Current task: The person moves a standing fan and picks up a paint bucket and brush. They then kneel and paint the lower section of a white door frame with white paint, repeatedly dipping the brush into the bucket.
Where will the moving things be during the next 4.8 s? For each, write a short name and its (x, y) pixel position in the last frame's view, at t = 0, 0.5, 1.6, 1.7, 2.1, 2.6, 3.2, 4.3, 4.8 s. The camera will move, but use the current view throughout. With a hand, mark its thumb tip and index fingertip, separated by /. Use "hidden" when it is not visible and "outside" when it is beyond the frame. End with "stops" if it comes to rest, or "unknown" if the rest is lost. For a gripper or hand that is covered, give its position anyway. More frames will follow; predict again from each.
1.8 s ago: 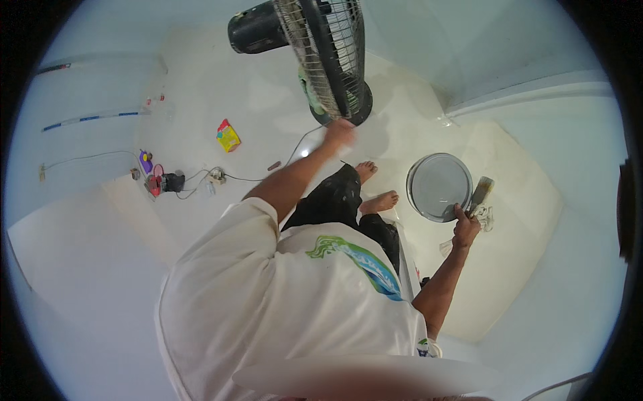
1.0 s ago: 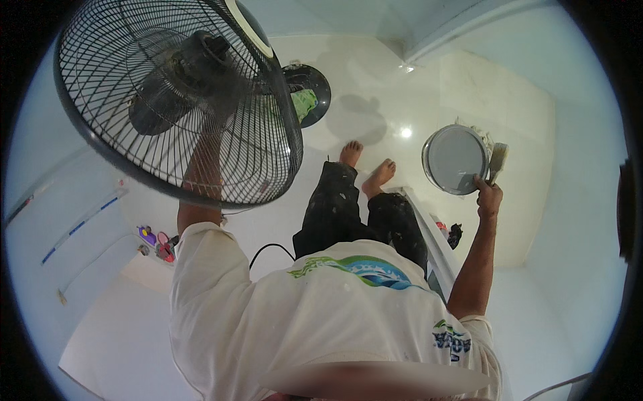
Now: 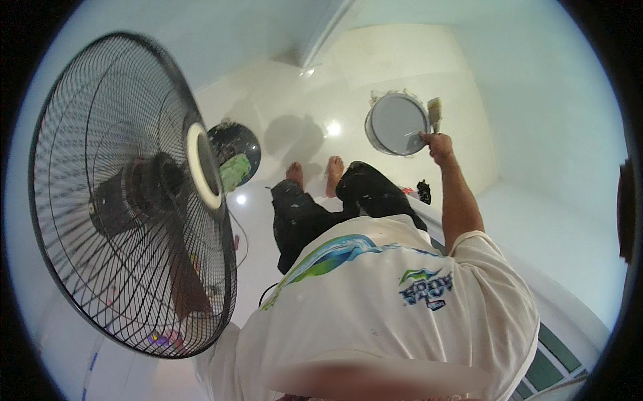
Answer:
black standing fan: (161, 190) (566, 268) stops
grey-topped paint bucket: (397, 124) (426, 124) (420, 170) (418, 202) (444, 220) (406, 135) (364, 67) (333, 77) hidden
paintbrush with orange-tipped handle: (435, 118) (462, 120) (447, 142) (441, 171) (457, 194) (448, 131) (398, 83) (410, 66) (392, 63)
left hand: (173, 163)/(172, 163) (284, 261)/(284, 262) (348, 285)/(345, 279) (370, 303)/(367, 298) (368, 300)/(366, 295) (315, 67)/(319, 57) (357, 51)/(377, 51) (334, 74)/(343, 82) (340, 53)/(348, 56)
right hand: (421, 133)/(427, 140) (448, 130)/(453, 136) (443, 168)/(453, 164) (442, 197)/(451, 192) (461, 220)/(467, 213) (429, 143)/(432, 144) (377, 85)/(383, 87) (414, 71)/(415, 71) (392, 63)/(395, 67)

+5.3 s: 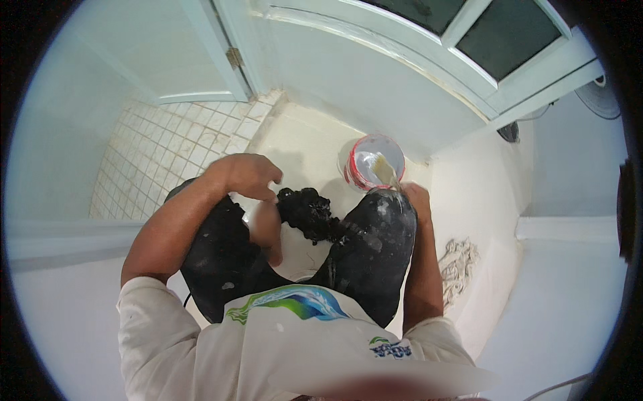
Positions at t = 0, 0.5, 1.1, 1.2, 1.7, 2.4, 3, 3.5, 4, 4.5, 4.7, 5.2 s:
paintbrush with orange-tipped handle: (389, 175) (400, 161) (386, 146) (386, 143) (394, 136) (417, 138) (499, 132) (509, 122) (510, 120) (515, 123) (515, 121) (505, 110)
left hand: (272, 197)/(275, 179) (283, 174)/(284, 158) (269, 52)/(268, 35) (271, 25)/(267, 13) (280, 20)/(275, 6) (316, 74)/(309, 70) (336, 140)/(329, 135) (347, 138)/(341, 132) (347, 135)/(341, 129) (349, 137)/(342, 131) (348, 138)/(341, 133) (346, 134)/(339, 128)
right hand: (398, 188)/(396, 188) (403, 186)/(406, 170) (402, 148)/(393, 146) (403, 147)/(395, 144) (410, 142)/(401, 141) (436, 151)/(426, 146) (495, 144)/(501, 137) (504, 128)/(509, 124) (510, 128)/(513, 123) (516, 129)/(516, 124) (515, 128)/(516, 123) (505, 117)/(506, 113)

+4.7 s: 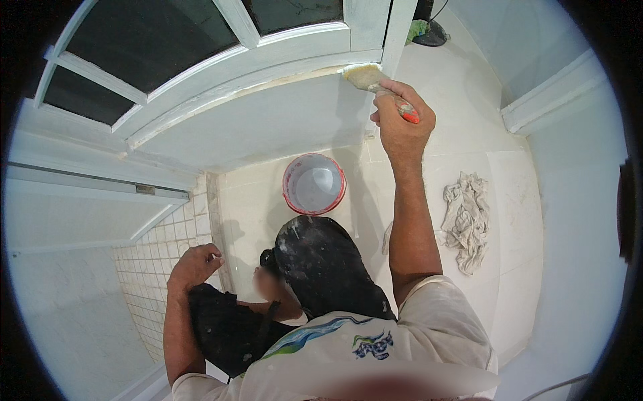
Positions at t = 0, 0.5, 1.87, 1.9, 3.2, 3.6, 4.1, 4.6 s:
paintbrush with orange-tipped handle: (376, 85) (348, 85) (380, 100) (384, 98) (389, 81) (390, 82) (362, 81) (254, 110)
left hand: (221, 262)/(217, 257) (216, 260)/(212, 255) (213, 269)/(208, 265) (215, 269)/(209, 265) (220, 265)/(214, 260) (219, 263)/(213, 259) (213, 269)/(208, 266) (198, 272)/(194, 267)
right hand: (382, 97)/(382, 84) (352, 99)/(353, 86) (385, 111)/(385, 99) (392, 109)/(391, 98) (397, 85)/(393, 79) (403, 86)/(398, 80) (371, 82)/(369, 80) (247, 117)/(258, 110)

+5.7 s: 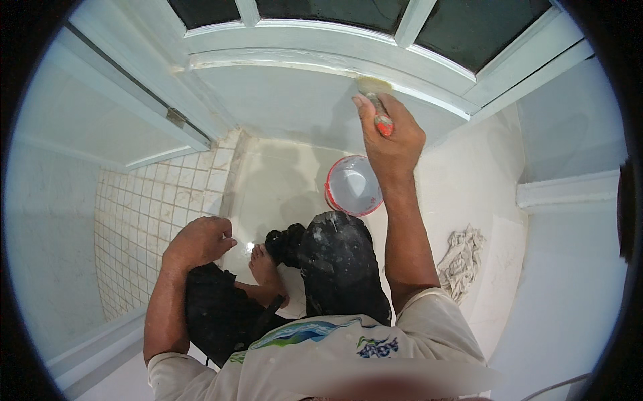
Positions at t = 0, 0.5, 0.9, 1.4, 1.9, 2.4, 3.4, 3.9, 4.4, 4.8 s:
paintbrush with orange-tipped handle: (375, 98) (304, 86) (324, 97) (353, 107) (274, 87) (249, 89) (178, 91) (214, 94) (260, 103) (365, 181)
left hand: (231, 244)/(225, 238) (222, 247)/(215, 243) (216, 251)/(209, 246) (217, 255)/(209, 251) (215, 253)/(206, 249) (202, 253)/(194, 247) (195, 260)/(186, 256) (197, 255)/(190, 251) (207, 261)/(199, 256) (219, 256)/(211, 253)
right hand: (358, 102)/(378, 97) (278, 98)/(302, 86) (300, 107)/(323, 96) (334, 112)/(356, 106) (249, 102)/(275, 89) (229, 98)/(255, 95) (160, 107)/(182, 103) (209, 107)/(219, 92) (262, 116)/(265, 102) (376, 186)/(375, 177)

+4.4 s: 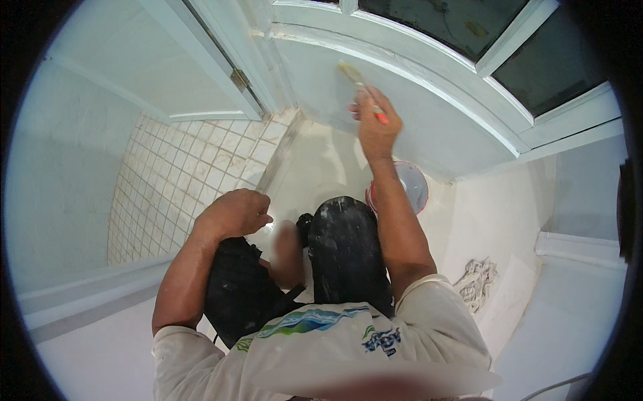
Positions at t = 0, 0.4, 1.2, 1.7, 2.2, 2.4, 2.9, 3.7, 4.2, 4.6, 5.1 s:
paintbrush with orange-tipped handle: (361, 86) (430, 183) (393, 199) (424, 219) (435, 229) (432, 226) (328, 122) (220, 53) (216, 41) (224, 36) (231, 25)
left hand: (267, 221)/(258, 215) (276, 220)/(267, 215) (284, 226)/(275, 222) (304, 241)/(294, 236) (344, 297)/(338, 283) (324, 294)/(320, 280) (272, 273)/(272, 256) (245, 215)/(250, 203) (235, 202)/(238, 190) (236, 206)/(237, 193) (247, 199)/(250, 190)
right hand: (361, 99)/(364, 87) (439, 190)/(438, 182) (396, 197)/(395, 193) (433, 225)/(432, 217) (448, 246)/(444, 235) (444, 240)/(440, 229) (338, 145)/(345, 126) (210, 67)/(218, 59) (206, 53)/(215, 53) (216, 46)/(221, 47) (219, 36)/(222, 36)

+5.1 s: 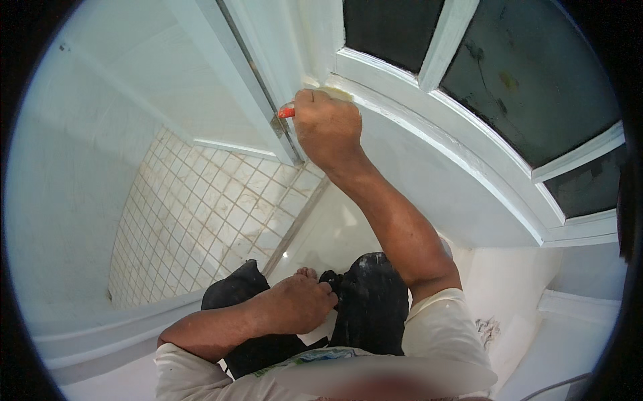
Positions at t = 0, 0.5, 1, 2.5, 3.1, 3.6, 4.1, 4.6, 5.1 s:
paintbrush with orange-tipped handle: (320, 97) (362, 108) (397, 126) (353, 86) (379, 105) (435, 144) (426, 144) (439, 143) (455, 156)
left hand: (320, 317)/(320, 303) (331, 322)/(331, 304) (352, 329)/(341, 309) (351, 313)/(345, 277) (354, 309)/(349, 295) (366, 319)/(367, 293) (367, 332)/(360, 314) (371, 334)/(366, 316) (373, 332)/(365, 315)
right hand: (301, 108)/(307, 111) (336, 117)/(350, 125) (380, 142)/(389, 140) (327, 96)/(338, 98) (359, 120)/(367, 118) (415, 153)/(429, 152) (406, 156)/(420, 154) (419, 149)/(431, 149) (437, 159)/(449, 161)

